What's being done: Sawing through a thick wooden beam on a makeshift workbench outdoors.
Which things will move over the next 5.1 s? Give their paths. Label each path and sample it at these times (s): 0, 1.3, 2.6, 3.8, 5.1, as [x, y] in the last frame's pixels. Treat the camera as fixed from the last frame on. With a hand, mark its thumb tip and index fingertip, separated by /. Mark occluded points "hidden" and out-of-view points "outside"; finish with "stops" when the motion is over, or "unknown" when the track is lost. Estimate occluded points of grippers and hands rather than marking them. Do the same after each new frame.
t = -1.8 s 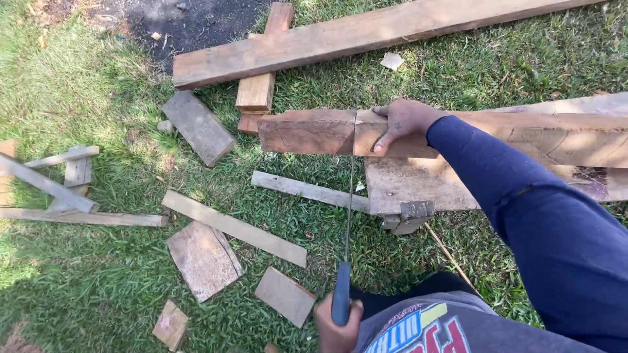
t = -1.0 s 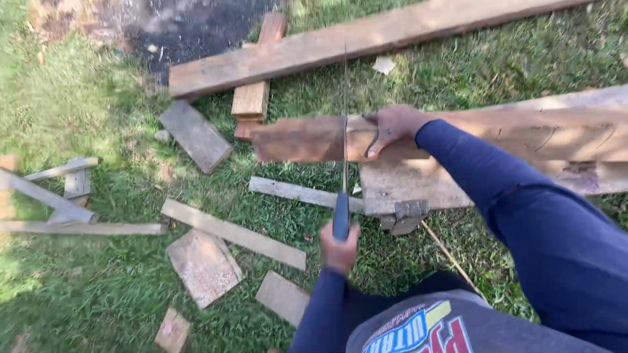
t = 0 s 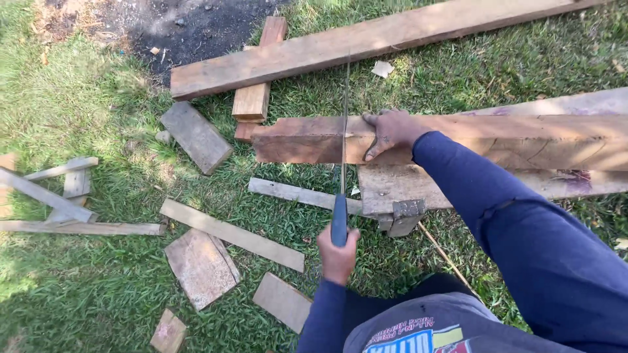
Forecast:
hand saw with blue-grey handle: [343, 162] [350, 206] [350, 141] [351, 182] [353, 226]
thick wooden beam with notched end: [440, 140] [442, 143] [448, 145] [440, 142] [442, 127]
left hand: [356, 230]/[348, 235] [369, 282]/[362, 287] [359, 206]/[352, 208] [369, 252]/[362, 253] [370, 298]/[360, 305]
right hand: [370, 160]/[366, 111] [377, 172]/[365, 124] [370, 167]/[376, 119] [382, 164]/[375, 121] [375, 134]/[374, 111]

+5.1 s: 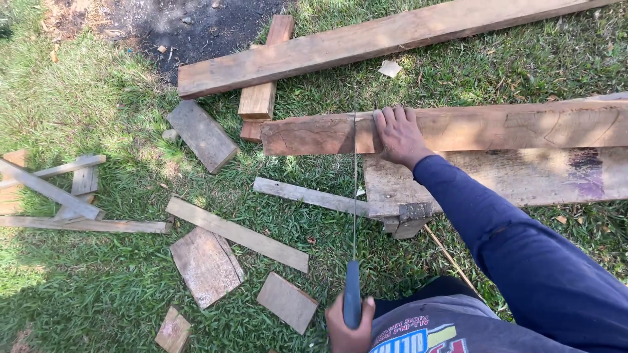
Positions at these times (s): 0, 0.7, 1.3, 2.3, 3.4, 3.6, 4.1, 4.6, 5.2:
hand saw with blue-grey handle: [354, 224] [352, 188] [352, 185] [352, 145] [354, 148] [356, 144] [352, 177] [350, 217] [349, 189]
left hand: [369, 295]/[359, 302] [366, 261]/[357, 268] [366, 255]/[358, 260] [363, 210]/[356, 214] [370, 214]/[362, 220] [369, 211]/[361, 216] [362, 249]/[353, 253] [362, 296]/[353, 299] [363, 265]/[354, 272]
right hand: [379, 135]/[378, 112] [380, 143]/[378, 109] [378, 145]/[375, 110] [382, 145]/[375, 123] [383, 154]/[377, 128] [383, 153]/[378, 123] [385, 147]/[377, 117] [384, 141]/[376, 116] [379, 142]/[374, 114]

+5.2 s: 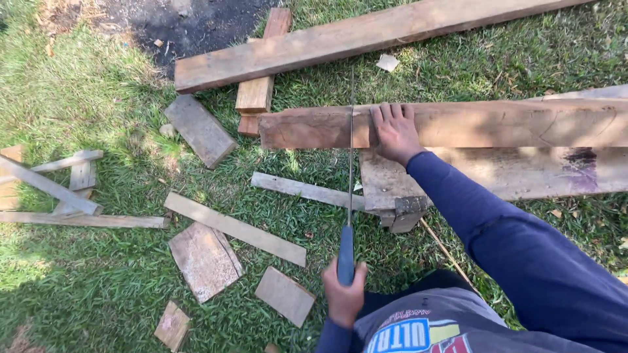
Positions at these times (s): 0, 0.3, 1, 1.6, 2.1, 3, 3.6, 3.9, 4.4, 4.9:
hand saw with blue-grey handle: [350, 186] [349, 148] [354, 156] [351, 140] [356, 155] [354, 156] [353, 126] [349, 211] [355, 108] [355, 139]
left hand: [363, 262]/[354, 269] [358, 219]/[349, 224] [368, 223]/[361, 228] [361, 209]/[354, 213] [371, 227]/[363, 232] [365, 229]/[358, 234] [361, 187]/[353, 191] [357, 293]/[349, 296] [362, 181]/[355, 186] [364, 210]/[357, 213]
right hand: [380, 139]/[376, 111] [382, 143]/[375, 112] [379, 143]/[375, 112] [381, 127]/[380, 104] [381, 153]/[387, 109] [378, 151]/[382, 105] [382, 151]/[380, 103] [379, 151]/[381, 106] [383, 143]/[384, 99] [387, 149]/[382, 105]

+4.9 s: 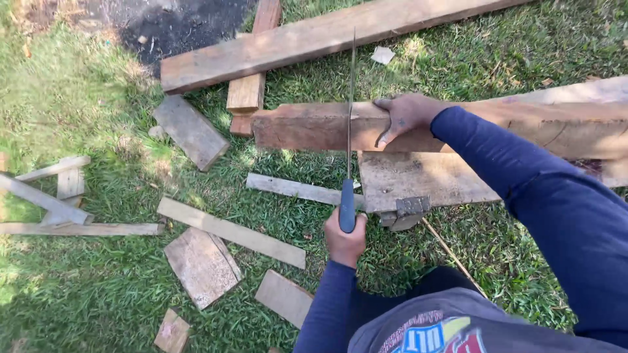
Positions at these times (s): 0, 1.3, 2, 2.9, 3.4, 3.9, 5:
hand saw with blue-grey handle: [349, 142] [352, 168] [354, 236] [348, 195] [350, 176] [341, 228] [344, 217]
thick wooden beam with notched end: [441, 127] [441, 139] [443, 142] [444, 153] [449, 165] [446, 182] [448, 183]
left hand: [360, 214]/[354, 218] [364, 242]/[358, 246] [369, 313]/[360, 314] [359, 264]/[351, 268] [360, 260]/[352, 262] [356, 303]/[347, 304] [354, 306]/[346, 308]
right hand: [381, 151]/[375, 105] [379, 167]/[376, 112] [377, 167]/[380, 116] [376, 175]/[376, 123] [378, 174]/[378, 134] [375, 209]/[377, 181] [392, 203]/[406, 153]

